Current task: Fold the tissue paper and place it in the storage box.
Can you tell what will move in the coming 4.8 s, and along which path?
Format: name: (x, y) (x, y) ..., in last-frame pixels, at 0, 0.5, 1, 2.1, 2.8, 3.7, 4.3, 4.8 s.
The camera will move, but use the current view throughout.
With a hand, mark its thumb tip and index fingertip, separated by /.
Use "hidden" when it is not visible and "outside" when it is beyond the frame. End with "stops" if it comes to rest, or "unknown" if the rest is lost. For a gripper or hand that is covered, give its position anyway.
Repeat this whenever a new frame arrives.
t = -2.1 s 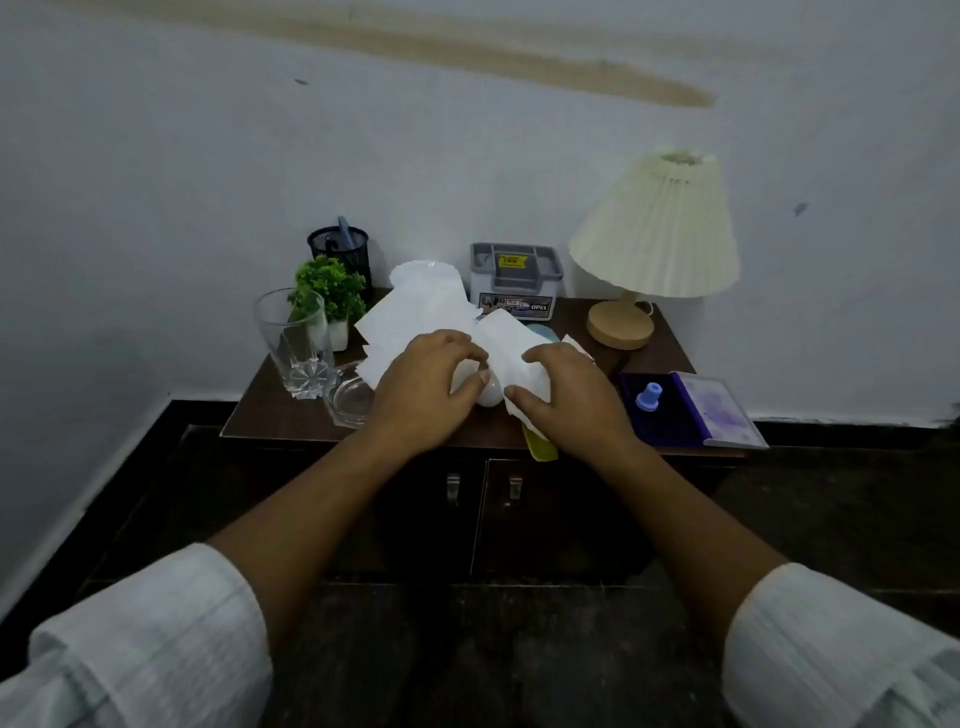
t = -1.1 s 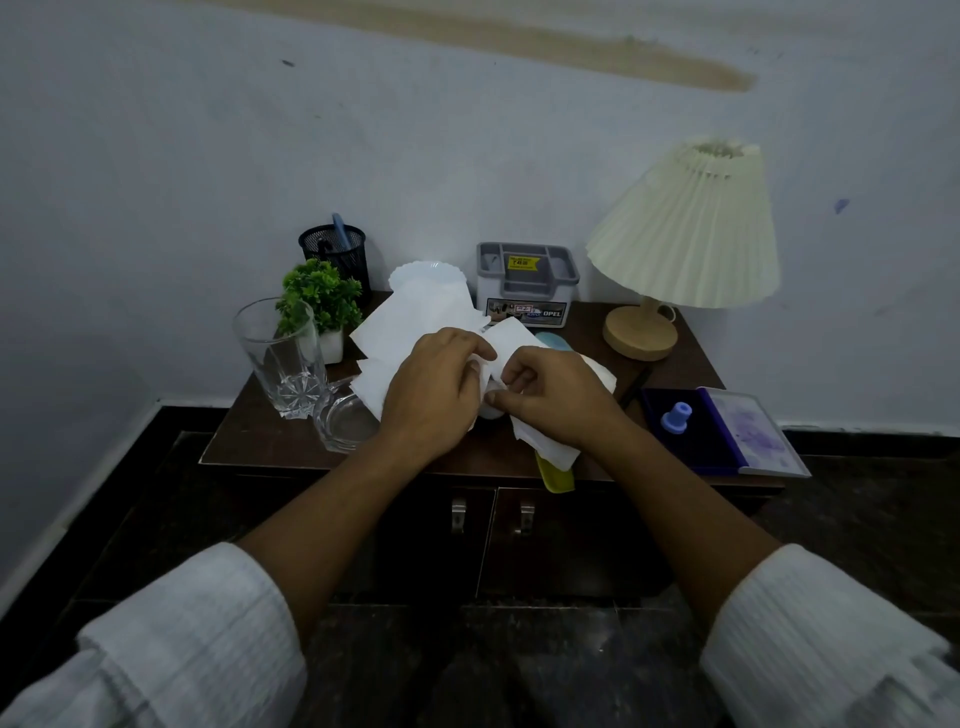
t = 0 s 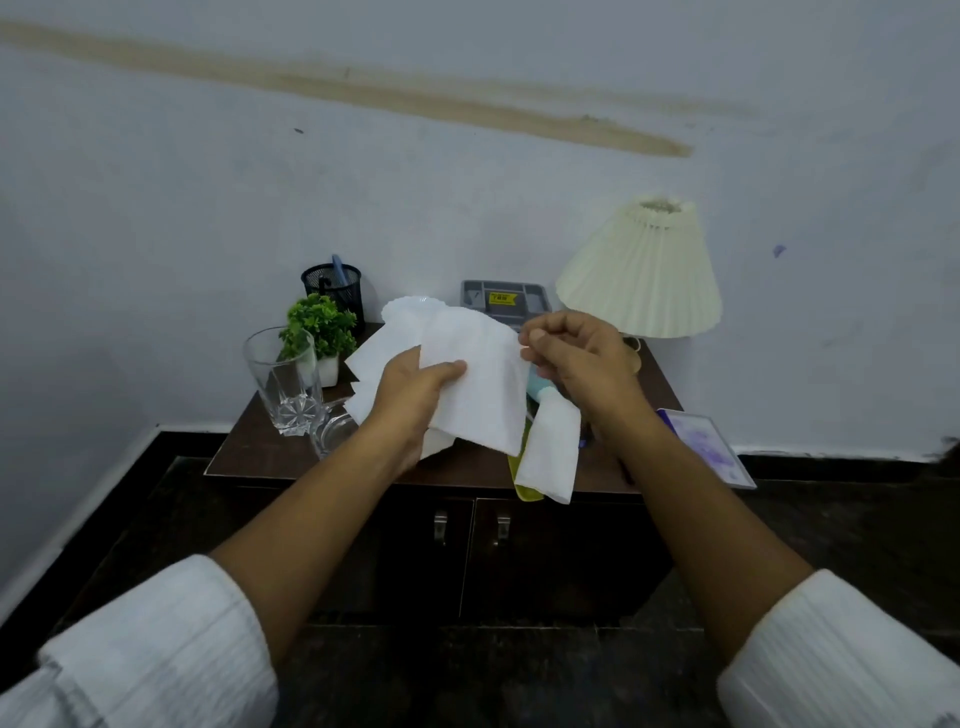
white tissue paper: (475, 378) (496, 355) (488, 331) (490, 364) (478, 358) (436, 305) (457, 307) (445, 325)
left hand: (463, 357)/(462, 345) (481, 345)/(481, 331) (447, 325)/(456, 310) (467, 330)/(465, 309) (481, 324)/(466, 319) (432, 293)/(442, 298) (442, 292)/(452, 297) (436, 312)/(446, 314)
right hand: (531, 337)/(526, 328) (522, 347)/(520, 337) (533, 338)/(533, 325) (506, 354)/(507, 356) (507, 370)/(509, 369) (546, 324)/(543, 313) (536, 332)/(530, 312) (543, 352)/(532, 334)

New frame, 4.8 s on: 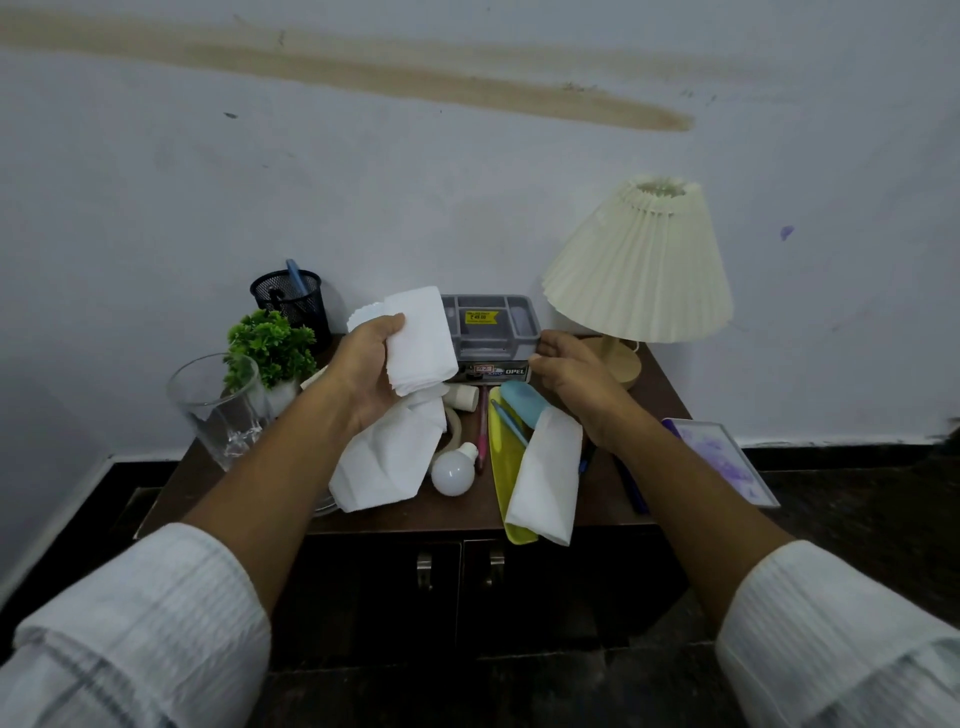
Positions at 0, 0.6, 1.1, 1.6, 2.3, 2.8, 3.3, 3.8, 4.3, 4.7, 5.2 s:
white tissue paper: (418, 339) (411, 335) (439, 345) (452, 333) (457, 277) (476, 253) (478, 256) (473, 255) (472, 260) (477, 267) (474, 275)
left hand: (406, 326)/(418, 325) (392, 318)/(396, 317) (439, 341)/(443, 323) (420, 338)/(426, 324) (436, 300)/(450, 277) (451, 276)/(464, 257) (438, 285)/(468, 267) (451, 275)/(461, 262) (440, 277)/(461, 267) (442, 286)/(462, 278) (443, 299)/(460, 286)
right hand: (532, 365)/(519, 344) (514, 360)/(510, 344) (460, 355)/(463, 334) (494, 351)/(481, 337) (517, 353)/(507, 335) (513, 347)/(507, 326) (502, 371)/(497, 362) (505, 366)/(505, 346) (499, 368)/(500, 351) stops

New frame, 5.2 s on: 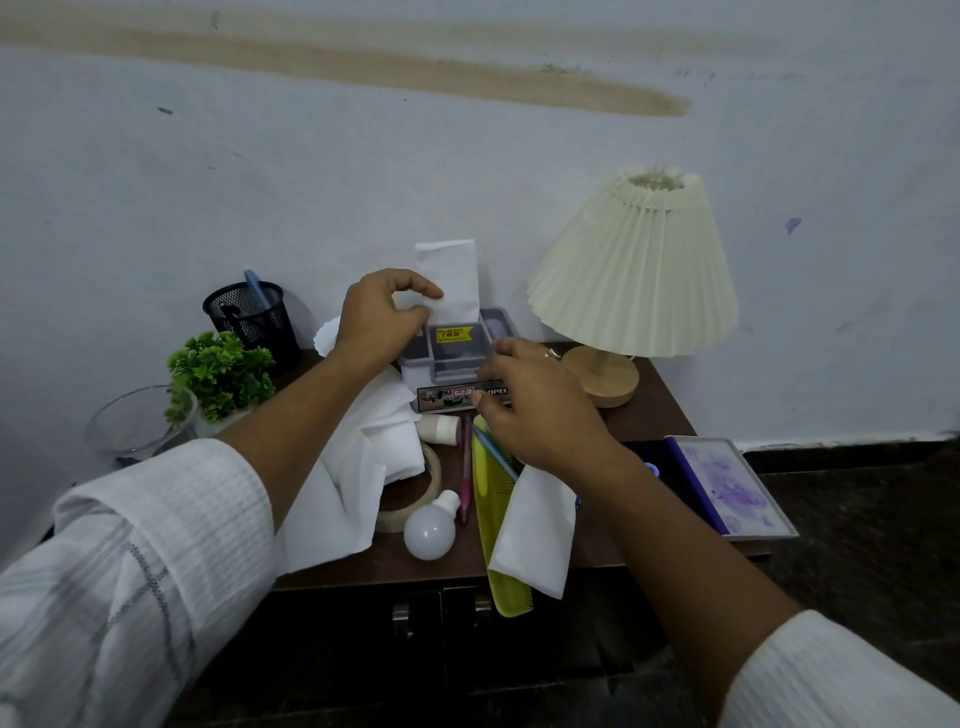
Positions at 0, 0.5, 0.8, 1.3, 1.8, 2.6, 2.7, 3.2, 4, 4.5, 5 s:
white tissue paper: (450, 282) (449, 292) (447, 288) (446, 296) (413, 296) stops
white tissue paper: (382, 398) (382, 398) (382, 398) (382, 398) (382, 398) (382, 398) (375, 406) (393, 366) (396, 349) (403, 367) (434, 390)
grey plastic storage box: (454, 360) (449, 358) (448, 359) (446, 359) (386, 399) stops
left hand: (417, 310)/(435, 295) (404, 310)/(432, 299) (403, 311)/(428, 298) (403, 316)/(433, 308) (377, 332)/(398, 312) (321, 386)/(337, 365) (315, 381)/(334, 362) (380, 402)/(355, 311) (348, 328)/(359, 327) (386, 349)/(392, 338) (413, 382)/(418, 349)
right hand: (479, 392)/(483, 375) (478, 391)/(482, 373) (478, 391)/(483, 375) (480, 391)/(482, 375) (484, 383)/(478, 365) (402, 446)/(389, 426) (401, 433)/(387, 405) (431, 334)/(418, 321) (439, 357)/(456, 326) (433, 355)/(447, 351) (440, 388)/(451, 363)

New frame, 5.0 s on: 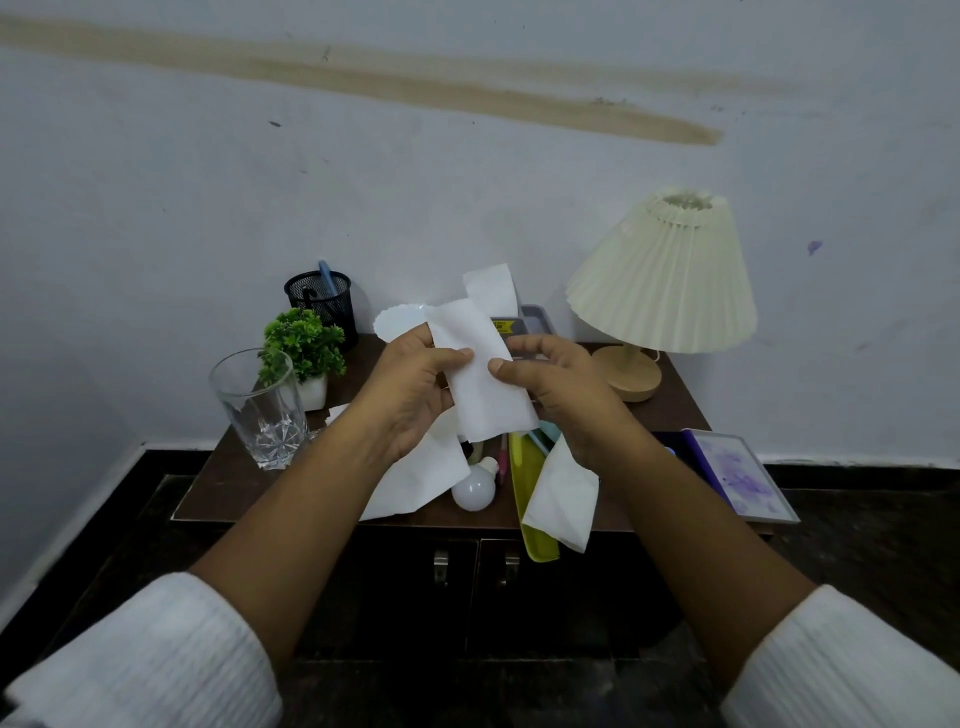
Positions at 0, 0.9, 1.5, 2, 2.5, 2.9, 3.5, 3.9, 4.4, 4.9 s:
white tissue paper: (482, 371) (486, 365) (529, 346) (538, 341) (521, 350) (512, 314) (507, 306) (496, 295) (480, 291) (491, 273)
left hand: (470, 359)/(474, 333) (478, 349)/(476, 345) (479, 351)/(497, 345) (458, 340)/(465, 328) (437, 322)/(444, 320) (475, 328)/(476, 310) (465, 314)/(474, 302) (463, 325)/(458, 286) (452, 324)/(461, 281) (448, 311)/(458, 271)
right hand: (493, 364)/(502, 346) (514, 351)/(530, 341) (526, 356)/(530, 345) (540, 347)/(541, 352) (525, 352)/(525, 349) (517, 324)/(514, 319) (505, 314)/(503, 293) (489, 289)/(487, 287) (496, 245)/(496, 245) (485, 300)/(487, 288)

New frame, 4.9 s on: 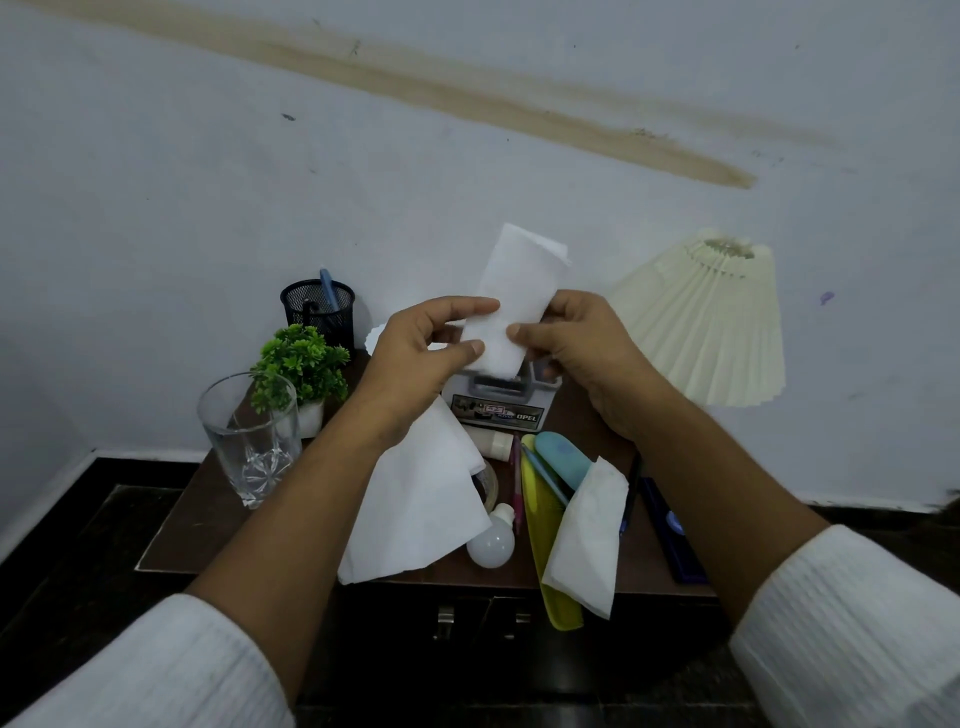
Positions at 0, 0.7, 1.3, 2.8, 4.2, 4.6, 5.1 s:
white tissue paper: (513, 300) (516, 308) (520, 315) (508, 333) stops
white tissue paper: (415, 503) (415, 503) (415, 503) (415, 503) (416, 479) (447, 456) (486, 391)
left hand: (476, 344)/(491, 302) (483, 342)/(491, 324) (475, 339)/(490, 330) (482, 344)/(486, 328) (414, 363)/(432, 362) (425, 421)/(452, 373) (438, 366)/(446, 359)
right hand: (514, 334)/(514, 320) (537, 323)/(528, 321) (539, 333)/(534, 327) (526, 339)/(528, 345) (444, 471)/(466, 441) (475, 414)/(472, 389) (523, 388)/(527, 363)

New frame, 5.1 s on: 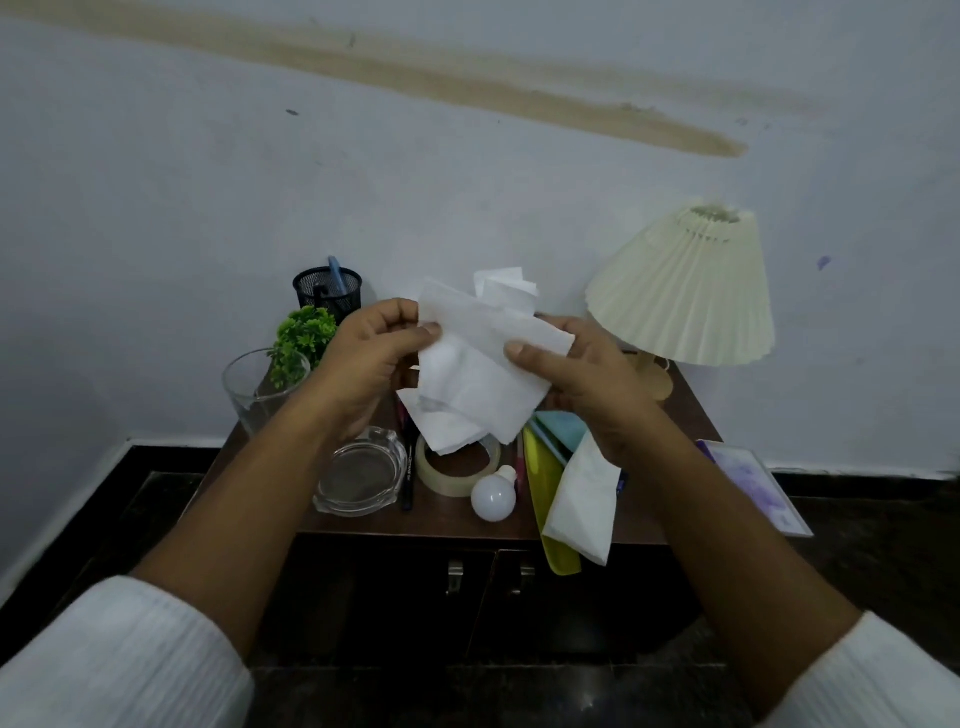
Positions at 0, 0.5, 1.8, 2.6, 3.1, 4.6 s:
white tissue paper: (486, 360) (500, 360) (513, 404) (535, 383) (525, 361) (539, 373)
left hand: (438, 335)/(445, 328) (463, 350)/(467, 322) (509, 376)/(515, 383) (488, 358)/(492, 370) (475, 352)/(470, 325) (476, 357)/(493, 351)
right hand: (516, 351)/(521, 330) (548, 366)/(546, 338) (547, 350)/(544, 350) (581, 342)/(576, 337) (585, 344)/(598, 337) (579, 373)/(571, 361)

